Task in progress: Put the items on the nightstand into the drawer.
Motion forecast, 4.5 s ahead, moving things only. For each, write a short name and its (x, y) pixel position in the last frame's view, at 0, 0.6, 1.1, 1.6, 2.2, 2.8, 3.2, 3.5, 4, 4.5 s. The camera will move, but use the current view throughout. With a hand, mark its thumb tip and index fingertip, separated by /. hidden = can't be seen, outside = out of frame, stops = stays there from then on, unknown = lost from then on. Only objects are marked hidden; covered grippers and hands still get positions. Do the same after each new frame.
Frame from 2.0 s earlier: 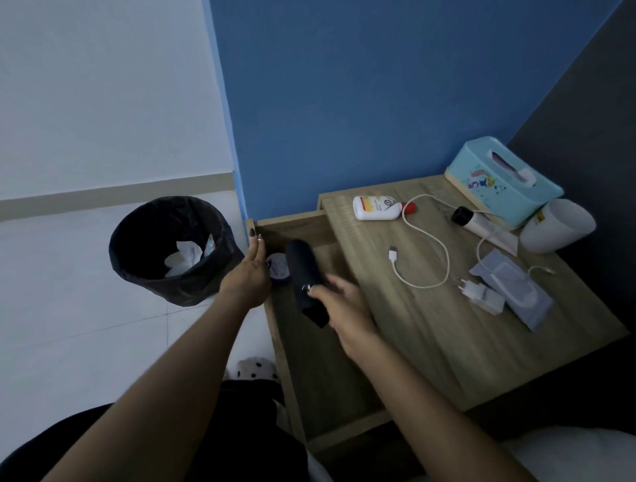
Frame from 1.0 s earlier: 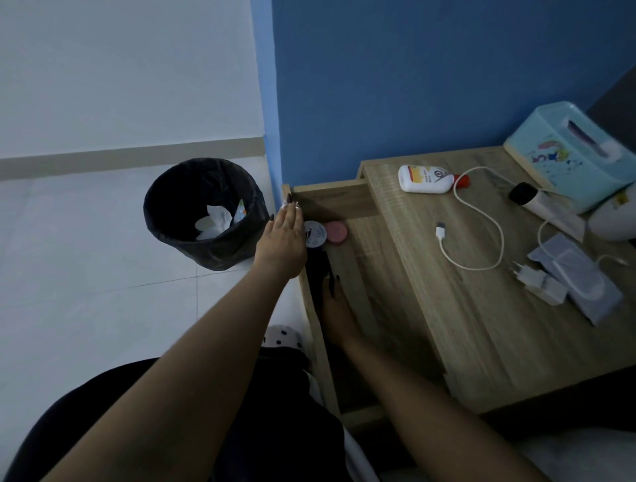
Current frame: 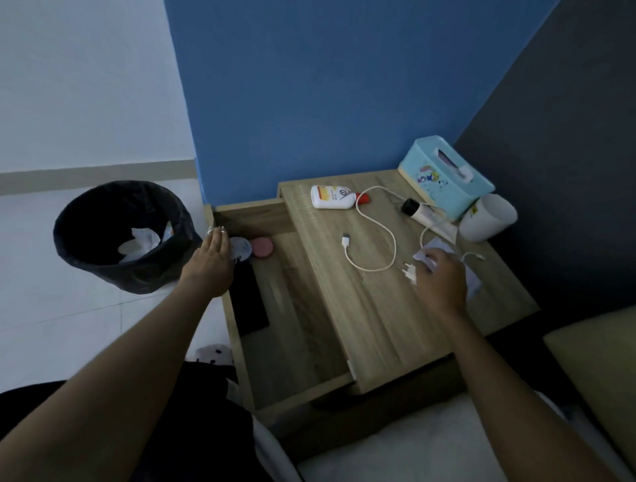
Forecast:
pale purple wet wipes pack: (445, 260) (444, 262) (434, 241) (281, 256) (279, 278) (281, 285) (281, 285) (281, 285) (281, 285) hidden
wooden drawer: (280, 306) (280, 306) (280, 306) (280, 306) (280, 306) (280, 306) (280, 306) (280, 306) (286, 308) (310, 296)
left hand: (231, 259)/(220, 229) (233, 260)/(220, 230) (234, 259)/(220, 229) (223, 260)/(220, 227) (224, 260)/(219, 227) (226, 261)/(219, 226) (226, 261)/(219, 227) (227, 254)/(219, 223) (232, 236)/(228, 228) (281, 226)/(273, 216)
right hand: (422, 267)/(422, 260) (432, 285)/(454, 262) (430, 255)/(450, 245) (270, 274)/(289, 248) (263, 298)/(275, 274) (279, 252)/(281, 239) (324, 256)/(327, 239) stops

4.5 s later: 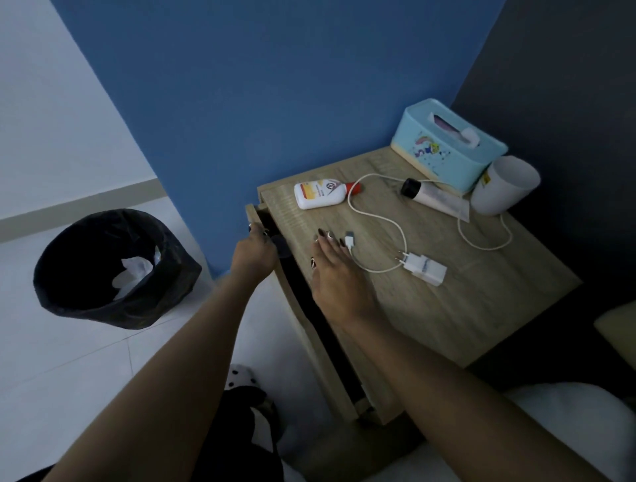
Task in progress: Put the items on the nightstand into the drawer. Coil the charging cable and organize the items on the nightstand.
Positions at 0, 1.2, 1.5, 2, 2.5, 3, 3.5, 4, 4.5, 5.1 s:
wooden drawer: (308, 313) (314, 316) (318, 313) (293, 292) stops
white charging cable: (367, 195) (367, 195) (367, 195) (367, 195) (408, 182) (450, 160) (536, 83) (563, 81) outside hidden
left hand: (265, 237)/(256, 226) (288, 226)/(281, 231) (291, 225)/(282, 228) (300, 216)/(273, 196) (376, 192)/(375, 164) (390, 146)/(390, 148) outside/(510, 2) outside outside unknown
right hand: (318, 265)/(318, 241) (320, 267)/(319, 241) (320, 269)/(319, 242) (332, 235)/(328, 223) (453, 226)/(467, 210) (525, 191)/(522, 191) (612, 135)/(593, 146) outside unknown

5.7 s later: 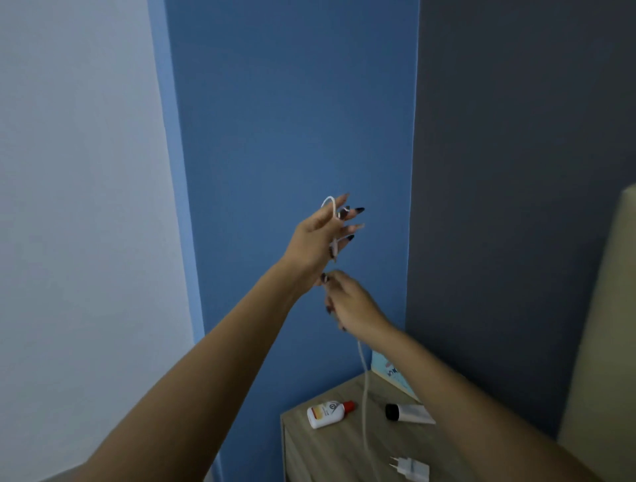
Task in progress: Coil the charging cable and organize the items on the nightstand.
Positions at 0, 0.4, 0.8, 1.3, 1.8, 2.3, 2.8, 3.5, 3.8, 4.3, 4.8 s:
white charging cable: (343, 288) (366, 261) (333, 255) (325, 295) (335, 287) (283, 311) (340, 300) (316, 327) (329, 328) (331, 332) (337, 334)
left hand: (344, 217)/(353, 202) (319, 272)/(325, 274) (330, 203)/(348, 208) (299, 295)/(290, 323) (338, 265)/(347, 275) (284, 309)/(281, 327) (339, 268)/(350, 282) (324, 299)/(310, 339) (329, 298)/(327, 325) (331, 302)/(330, 322) (336, 307)/(332, 324)
right hand: (326, 276)/(314, 289) (366, 258)/(362, 267) (313, 276)/(307, 286) (355, 284)/(343, 299) (315, 319)/(304, 343) (339, 313)/(325, 330) (317, 337)/(316, 353) (335, 306)/(334, 322) (349, 295)/(347, 307) (345, 310)/(326, 321) (339, 336)/(331, 333)

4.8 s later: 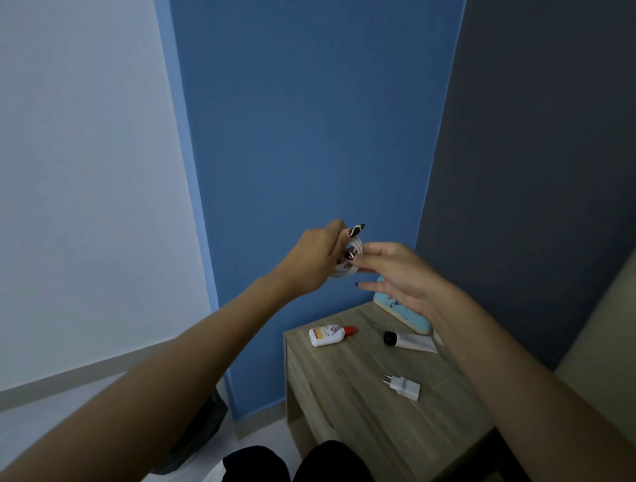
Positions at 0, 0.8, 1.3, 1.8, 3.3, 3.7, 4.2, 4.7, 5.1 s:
white charging cable: (347, 256) (341, 237) (342, 240) (346, 244) (363, 230) (369, 237) (377, 241) (385, 253) (437, 265)
left hand: (348, 228)/(342, 246) (333, 203)/(333, 223) (332, 210)/(335, 231) (338, 213)/(339, 231) (345, 226)/(353, 228) (355, 232)/(361, 234) (355, 226)/(362, 231) (357, 231)/(368, 240) (403, 347)/(406, 332)
right hand: (348, 258)/(340, 256) (369, 249)/(359, 241) (361, 250)/(350, 236) (352, 250)/(351, 233) (348, 267)/(384, 192) (359, 265)/(383, 201) (367, 264)/(385, 217) (376, 274)/(392, 236) (429, 279)/(441, 254)

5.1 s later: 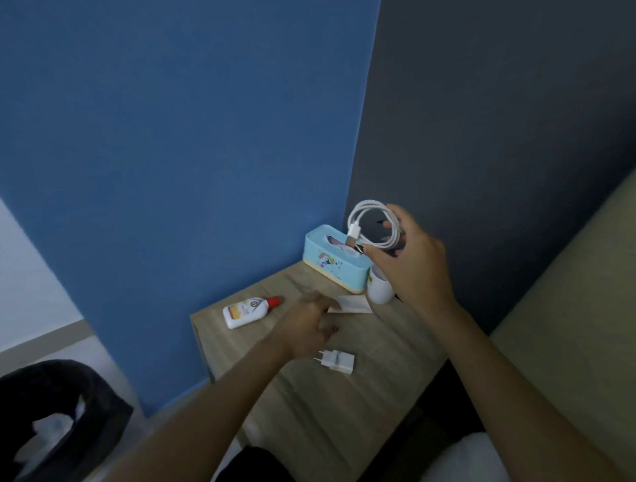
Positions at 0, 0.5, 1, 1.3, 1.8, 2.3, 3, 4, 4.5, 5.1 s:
white charging cable: (374, 225) (407, 272) (416, 336) (422, 340) (416, 336) (416, 336) (413, 330) (415, 335) stops
white charger plug: (338, 361) (340, 357) (377, 324) (386, 319) stops
white bottle with red cap: (248, 311) (248, 311) (248, 311) (248, 311) (248, 311) (248, 311) (248, 311) (252, 309) (255, 306) (260, 296)
pink tube with black cap: (349, 304) (349, 304) (349, 304) (349, 304) (349, 304) (349, 304) (349, 304) (333, 304) (340, 307) (339, 305)
left hand: (334, 325)/(338, 305) (338, 360)/(340, 341) (382, 326)/(368, 312) (390, 321)/(376, 313) (389, 324)/(376, 312) (389, 321)/(376, 311) (343, 325)/(337, 322) (265, 312)/(248, 282) (264, 312)/(251, 286) (279, 305)/(251, 282)
right hand: (364, 245)/(379, 209) (392, 281)/(411, 256) (402, 340)/(425, 324) (410, 343)/(437, 333) (407, 340)/(432, 331) (408, 342)/(432, 333) (399, 340)/(410, 327) (327, 282)/(361, 287) (321, 304)/(333, 298) (323, 320)/(326, 305)

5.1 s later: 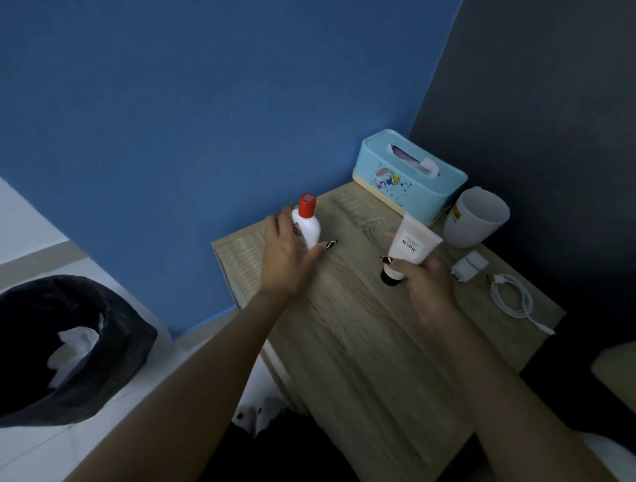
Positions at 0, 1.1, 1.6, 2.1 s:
white bottle with red cap: (305, 227) (350, 183) stops
pink tube with black cap: (409, 246) (389, 188) stops
left hand: (331, 241)/(293, 207) (357, 206)/(337, 178) stops
right hand: (389, 266)/(394, 246) (377, 213)/(389, 203) stops

